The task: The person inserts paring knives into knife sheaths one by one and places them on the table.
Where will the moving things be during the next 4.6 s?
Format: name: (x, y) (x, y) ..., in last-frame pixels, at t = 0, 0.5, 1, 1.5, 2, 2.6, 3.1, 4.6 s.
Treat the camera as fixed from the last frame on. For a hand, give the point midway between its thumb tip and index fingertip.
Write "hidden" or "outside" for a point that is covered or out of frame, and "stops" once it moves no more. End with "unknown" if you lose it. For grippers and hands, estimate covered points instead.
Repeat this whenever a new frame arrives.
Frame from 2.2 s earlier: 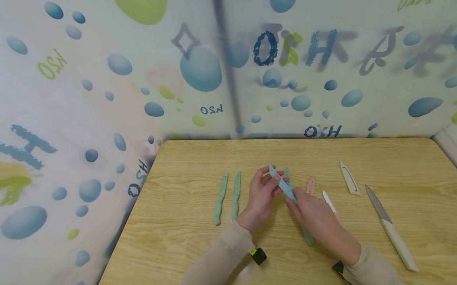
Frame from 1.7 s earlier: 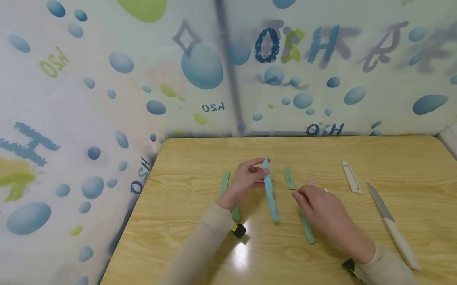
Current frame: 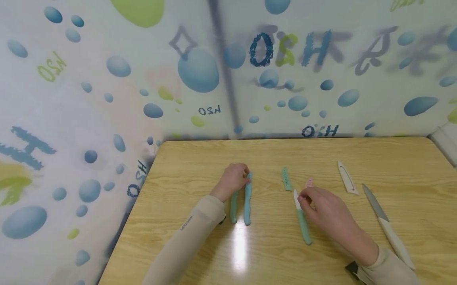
blue paring knife in blue sheath: (248, 199) (259, 189) stops
mint green knife sheath: (286, 179) (286, 179) (289, 183) (288, 176) (287, 168) (267, 165) (254, 165) (254, 172)
mint green paring knife with white blade: (301, 217) (301, 217) (301, 217) (301, 217) (301, 217) (301, 217) (298, 219) (296, 201)
left hand: (246, 177) (264, 167) (286, 171) (282, 169) (281, 175) (267, 159) (255, 158) (253, 165)
right hand: (296, 199) (305, 199) (309, 200) (309, 198) (306, 199) (297, 210) (295, 221) (292, 200)

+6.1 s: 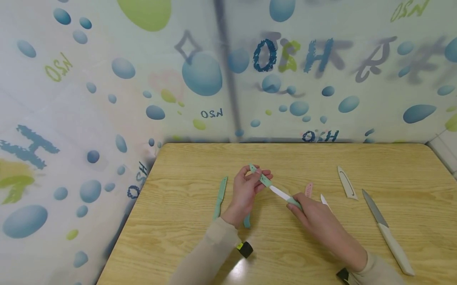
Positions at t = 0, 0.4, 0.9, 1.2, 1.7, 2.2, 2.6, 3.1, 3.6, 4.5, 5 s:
mint green knife sheath: (261, 177) (261, 177) (262, 177) (263, 178) (264, 179) (266, 180) (270, 182) (273, 184) (274, 186) (264, 181) (261, 185)
mint green paring knife with white blade: (293, 202) (293, 202) (292, 202) (292, 202) (292, 202) (292, 202) (291, 201) (292, 201) (290, 199) (265, 202) (261, 204)
left hand: (257, 169) (258, 170) (259, 171) (259, 171) (260, 172) (262, 172) (266, 175) (269, 176) (271, 177) (262, 172) (258, 176)

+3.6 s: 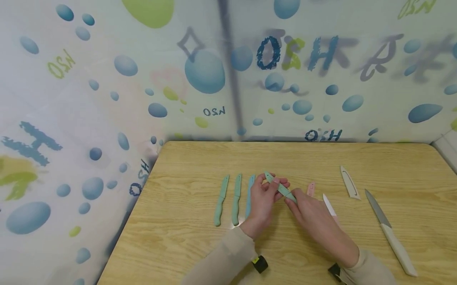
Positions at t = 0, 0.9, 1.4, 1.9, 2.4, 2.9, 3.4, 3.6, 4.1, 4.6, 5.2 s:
mint green knife sheath: (278, 185) (267, 181) (264, 185) (265, 189) stops
mint green paring knife with white blade: (293, 199) (270, 203) (265, 205) (266, 208) (262, 216) stops
pink knife sheath: (311, 190) (311, 190) (311, 190) (311, 190) (311, 190) (311, 190) (308, 183) (307, 181) (303, 175) (279, 171) (267, 172)
pink paring knife with white blade: (334, 215) (334, 215) (334, 215) (334, 215) (334, 215) (334, 215) (334, 215) (334, 215) (346, 227) (337, 226) (333, 224)
left hand: (273, 176) (264, 170) (260, 175) (261, 179) (266, 175) (295, 181) (308, 191) (307, 187) (298, 175) (279, 166) (266, 166)
right hand: (285, 200) (291, 201) (293, 204) (297, 205) (309, 201) (325, 203) (332, 207) (333, 207) (331, 216) (330, 225) (333, 220)

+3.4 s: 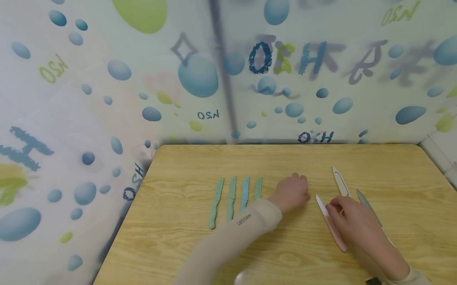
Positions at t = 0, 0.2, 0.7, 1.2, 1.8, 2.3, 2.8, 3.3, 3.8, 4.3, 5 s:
pink knife sheath: (300, 184) (298, 181) (295, 175) (271, 172) (259, 173) (255, 175) (255, 177) (257, 177) (258, 178) (258, 179) (261, 181)
pink paring knife with white blade: (331, 223) (331, 223) (330, 223) (328, 222) (328, 218) (318, 211) (311, 203) (307, 201) (301, 203) stops
left hand: (301, 192) (300, 188) (292, 177) (273, 168) (260, 168) (256, 168) (254, 170) (254, 171) (255, 171) (257, 172) (260, 174)
right hand: (325, 207) (325, 207) (324, 216) (323, 225) (325, 220) (310, 210) (302, 204) (299, 203) (293, 205) stops

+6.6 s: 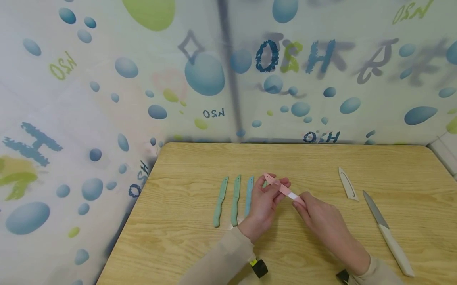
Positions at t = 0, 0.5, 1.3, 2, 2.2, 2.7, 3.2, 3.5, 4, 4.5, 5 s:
pink paring knife with white blade: (301, 203) (301, 201) (299, 201) (289, 204) (282, 204) (279, 206) (280, 207) (282, 209) (289, 215) stops
white slotted knife sheath: (347, 184) (347, 184) (347, 184) (347, 184) (347, 184) (347, 184) (347, 184) (347, 184) (347, 184) (348, 174) (332, 180)
left hand: (274, 178) (276, 179) (279, 181) (275, 176) (260, 169) (241, 171) (239, 174) (238, 175) stops
right hand: (294, 204) (293, 204) (291, 204) (288, 206) (283, 209) (281, 211) (280, 215) (279, 213) (329, 186) (344, 184) (327, 188)

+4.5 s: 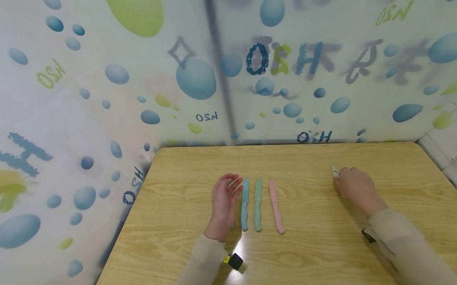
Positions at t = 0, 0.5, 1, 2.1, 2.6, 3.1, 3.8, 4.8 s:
white slotted knife sheath: (336, 173) (320, 180) (314, 195) (321, 201) (317, 180) (292, 170) (258, 167) (246, 176)
large steel knife with white handle: (375, 226) (375, 226) (375, 226) (375, 226) (375, 226) (375, 226) (382, 230) (339, 206)
left hand: (228, 178) (229, 179) (252, 177) (312, 184) (309, 184) (291, 163) (256, 160) (244, 169)
right hand: (337, 183) (321, 187) (313, 190) (362, 192) (368, 195) (373, 219) (377, 238) (337, 206)

